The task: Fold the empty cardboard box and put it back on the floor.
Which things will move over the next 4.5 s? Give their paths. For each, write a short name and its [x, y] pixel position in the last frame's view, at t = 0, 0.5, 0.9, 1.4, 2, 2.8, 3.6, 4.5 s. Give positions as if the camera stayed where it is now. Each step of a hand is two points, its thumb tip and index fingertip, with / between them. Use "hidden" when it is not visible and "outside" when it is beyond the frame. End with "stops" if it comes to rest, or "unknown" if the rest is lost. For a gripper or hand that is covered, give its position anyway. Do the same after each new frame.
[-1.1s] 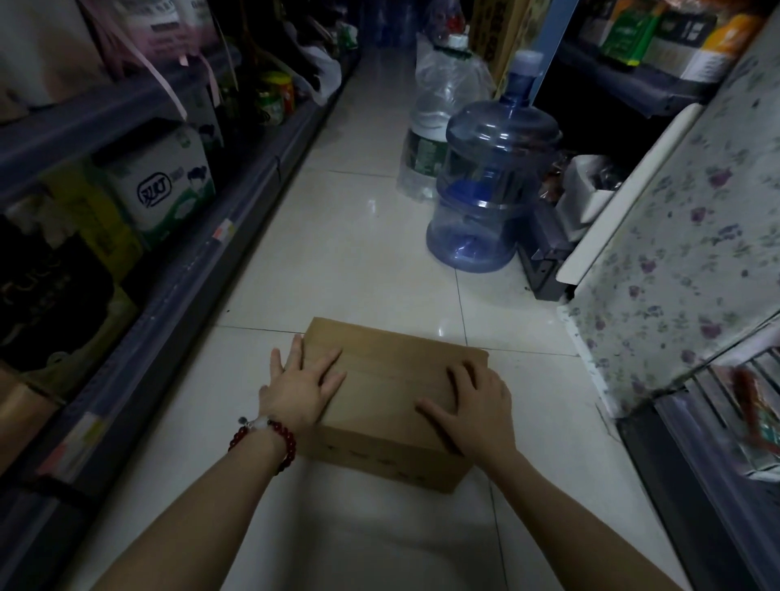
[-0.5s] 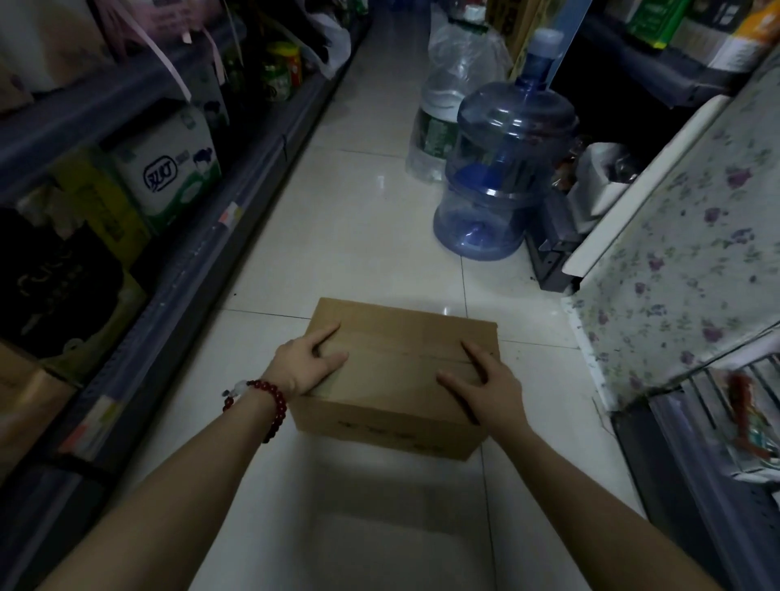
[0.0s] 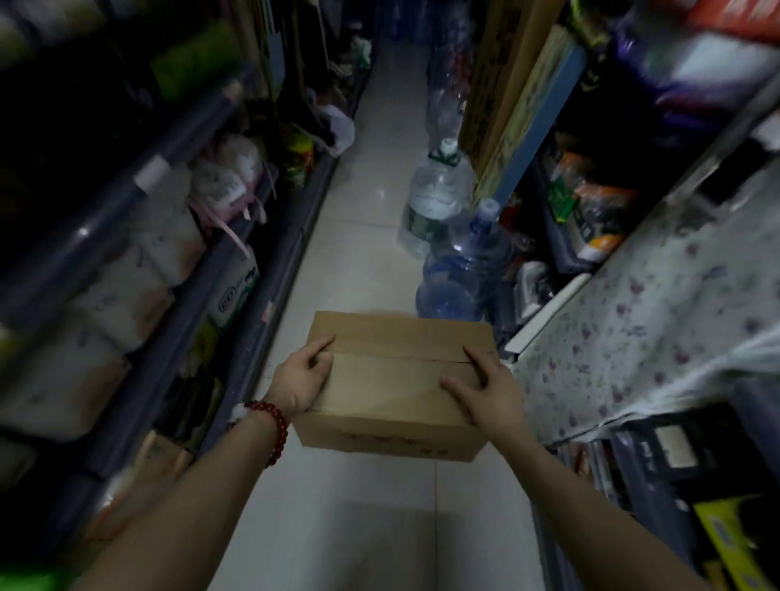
brown cardboard box: [396, 384] [477, 116] [516, 14] [462, 57] outside [369, 25] [366, 196] [360, 257]
left hand: [330, 350]/[333, 332] [323, 24]/[318, 17] outside outside outside outside [339, 189]/[336, 183] [339, 251]/[335, 244]
right hand: [442, 374]/[465, 344] [604, 68]/[624, 66] outside outside/[590, 2] outside [402, 13]/[424, 22] [384, 198]/[403, 192] [374, 263]/[389, 253]

